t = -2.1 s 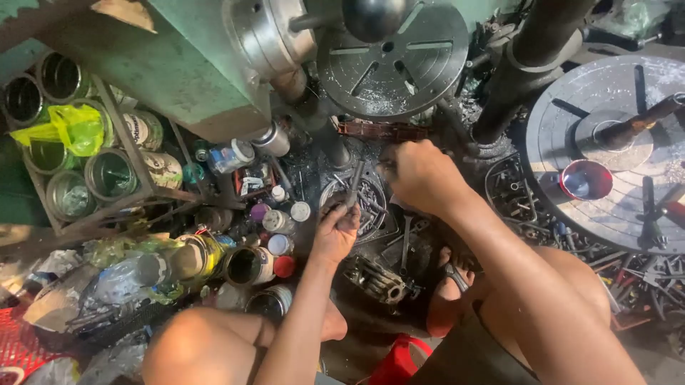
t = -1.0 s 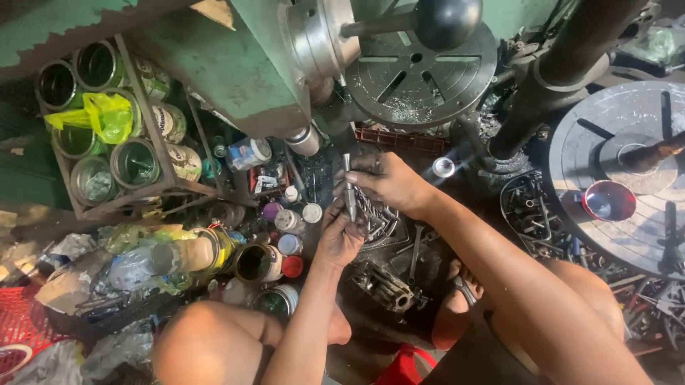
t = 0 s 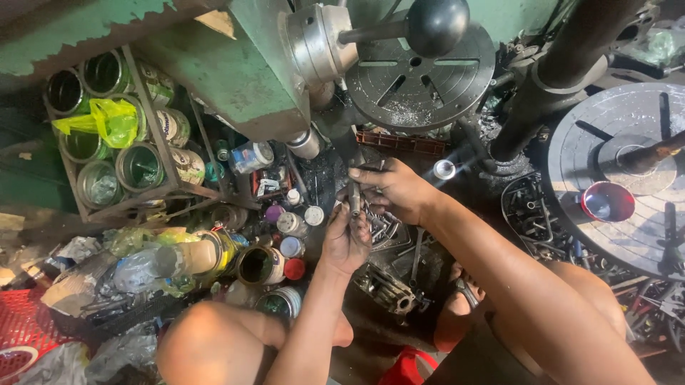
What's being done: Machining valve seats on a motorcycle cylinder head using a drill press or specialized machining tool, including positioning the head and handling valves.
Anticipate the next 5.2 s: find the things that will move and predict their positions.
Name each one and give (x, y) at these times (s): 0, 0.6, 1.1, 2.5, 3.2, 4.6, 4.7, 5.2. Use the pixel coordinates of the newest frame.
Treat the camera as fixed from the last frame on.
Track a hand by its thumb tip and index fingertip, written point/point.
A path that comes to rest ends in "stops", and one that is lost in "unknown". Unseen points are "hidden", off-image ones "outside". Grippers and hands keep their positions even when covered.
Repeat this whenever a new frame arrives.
cylindrical steel cutting tool: (354, 195) (359, 192) (324, 181) hidden hidden (304, 169) (304, 169) (312, 166)
thin steel tightening rod: (370, 168) (374, 165) hidden hidden hidden (325, 183) (326, 179) hidden
left hand: (348, 208)/(355, 210) (356, 199)/(358, 193) (331, 186)/(332, 173) (286, 171)/(268, 142) (337, 148)/(325, 139) (305, 198)/(309, 196) (311, 201)/(313, 199) (307, 192)/(310, 186)
right hand: (348, 174)/(363, 186) (350, 169)/(364, 180) (319, 169)/(321, 160) (300, 172)/(305, 162) (300, 168)/(314, 172) (330, 183)/(336, 178) (323, 182)/(325, 188) (307, 177)/(321, 197)

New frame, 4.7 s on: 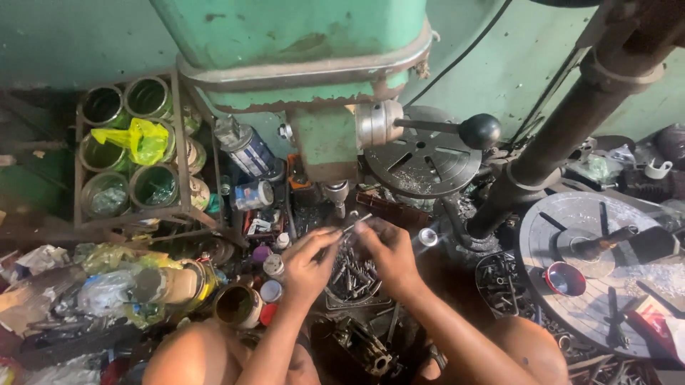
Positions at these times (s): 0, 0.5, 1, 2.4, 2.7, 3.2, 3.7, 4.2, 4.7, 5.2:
motorcycle cylinder head: (361, 348) (361, 348) (361, 348) (361, 348) (361, 348) (361, 348) (361, 348) (347, 337) (355, 333) (344, 277)
left hand: (341, 238)/(346, 236) (332, 232)/(337, 227) (335, 229)/(344, 229) (341, 207)/(328, 236) (341, 207)/(330, 234) (333, 207)/(329, 239) (334, 261)/(319, 266) (306, 257)/(295, 260) (304, 263)/(305, 262) (278, 247)/(296, 237)
right hand: (356, 224)/(353, 230) (343, 217)/(351, 236) (333, 189)/(347, 157) (343, 180)/(353, 163) (346, 181)/(350, 163) (349, 184)/(347, 164) (357, 246)/(360, 246) (338, 354)/(355, 315) (345, 330)/(365, 318) (343, 273)/(346, 261)

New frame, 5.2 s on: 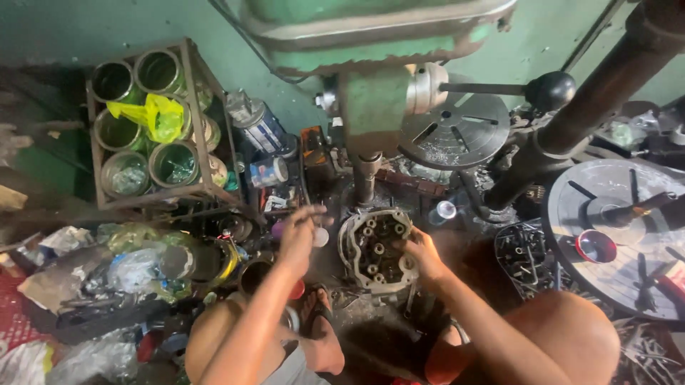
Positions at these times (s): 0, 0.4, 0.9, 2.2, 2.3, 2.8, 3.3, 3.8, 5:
motorcycle cylinder head: (378, 249) (383, 232) (383, 208) (382, 206) (384, 206) (382, 208) (378, 211) (376, 213) (373, 312)
left hand: (309, 221)/(326, 211) (322, 214)/(338, 227) (335, 196)/(335, 215) (353, 184)/(352, 198) (354, 185)/(349, 197) (348, 186)/(344, 196) (336, 199)/(337, 204) (337, 198)/(341, 203) (356, 212)/(359, 216)
right hand: (380, 245)/(379, 233) (382, 226)/(381, 223) (379, 201)/(377, 200) (374, 202)/(376, 193) (371, 201)/(374, 191) (377, 204)/(379, 195) (376, 200)/(379, 188) (376, 203)/(380, 192) (376, 336)/(371, 300)

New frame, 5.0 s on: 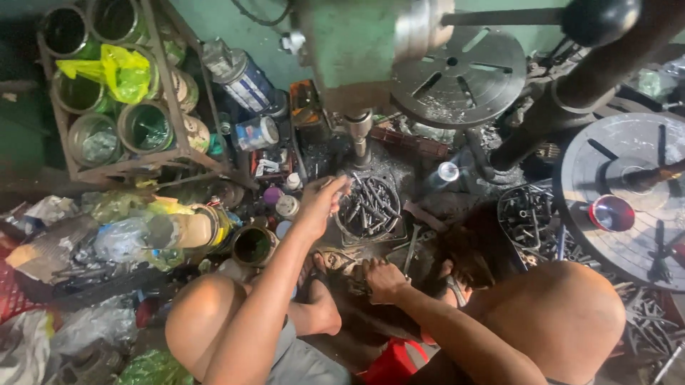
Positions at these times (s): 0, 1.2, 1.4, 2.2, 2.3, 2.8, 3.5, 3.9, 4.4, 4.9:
thin steel tightening rod: hidden hidden hidden hidden hidden (366, 156) (385, 151) (381, 149) hidden hidden
left hand: (347, 177)/(350, 182) (342, 165)/(333, 133) (345, 164)/(331, 131) (378, 172)/(341, 106) (381, 165)/(342, 103) (383, 159)/(346, 107) (383, 131)/(364, 120) (379, 143)/(349, 116) (365, 149)/(371, 142) (367, 152)/(371, 142)
right hand: (372, 301)/(367, 266) (364, 187)/(355, 206) (357, 182)/(358, 187) (364, 164)/(359, 161) (367, 160)/(358, 159) (375, 160)/(371, 157) (441, 132)/(425, 139) (420, 133)/(399, 147) (388, 109)/(383, 98) (374, 128)/(366, 112)

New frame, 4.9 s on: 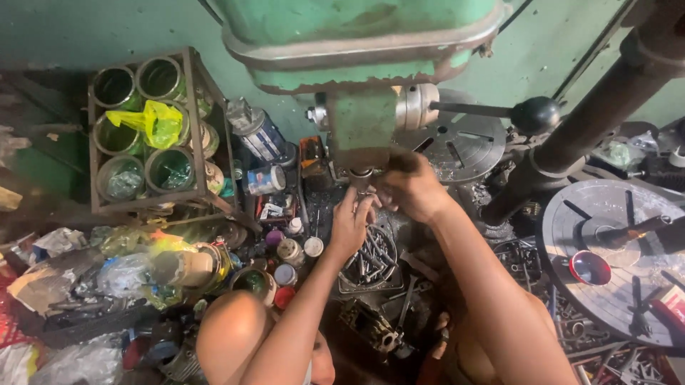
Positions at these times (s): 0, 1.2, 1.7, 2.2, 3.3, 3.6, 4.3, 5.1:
cylindrical steel cutting tool: (361, 199) (358, 253) (360, 256) hidden hidden hidden hidden hidden
left hand: (368, 199)/(372, 190) (368, 263)/(358, 263) (366, 267)/(362, 262) (358, 239)/(356, 249) (352, 202)/(363, 194) (357, 195)/(363, 201) (352, 199)/(368, 196) (351, 201)/(365, 210)
right hand: (376, 179)/(370, 166) (371, 160)/(374, 144) (355, 183)/(374, 160) (353, 184)/(383, 161) (354, 185)/(371, 145) (354, 190)/(371, 148) (367, 180)/(370, 143) (351, 188)/(386, 168)

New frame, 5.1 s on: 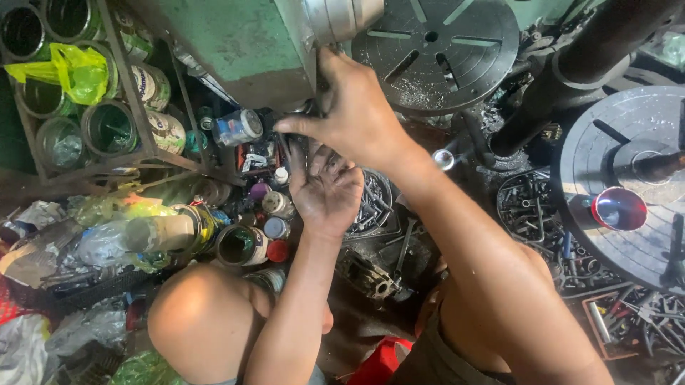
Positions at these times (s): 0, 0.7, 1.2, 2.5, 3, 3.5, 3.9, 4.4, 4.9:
thin steel tightening rod: (330, 96) (330, 97) hidden (357, 144) (361, 141) (368, 143) (370, 146) (370, 148) hidden
steel drill chuck: (299, 110) (299, 110) (299, 110) (306, 115) (301, 117) (308, 116) (312, 117) (314, 116) (307, 119)
left hand: (294, 146)/(311, 158) (292, 149)/(315, 147) (290, 148)/(312, 160) (208, 97)/(254, 124) (203, 89)/(253, 75) (222, 95)/(252, 96) (203, 100)/(228, 94) (208, 95)/(227, 88) (265, 102)/(309, 93)
right hand: (276, 131)/(324, 96) (291, 124)/(292, 62) (278, 141)/(301, 64) (333, 102)/(327, 105) (353, 84)/(328, 109) (364, 86)/(333, 110) (367, 85)/(338, 112) (368, 88)/(338, 114) (351, 164)/(347, 172)

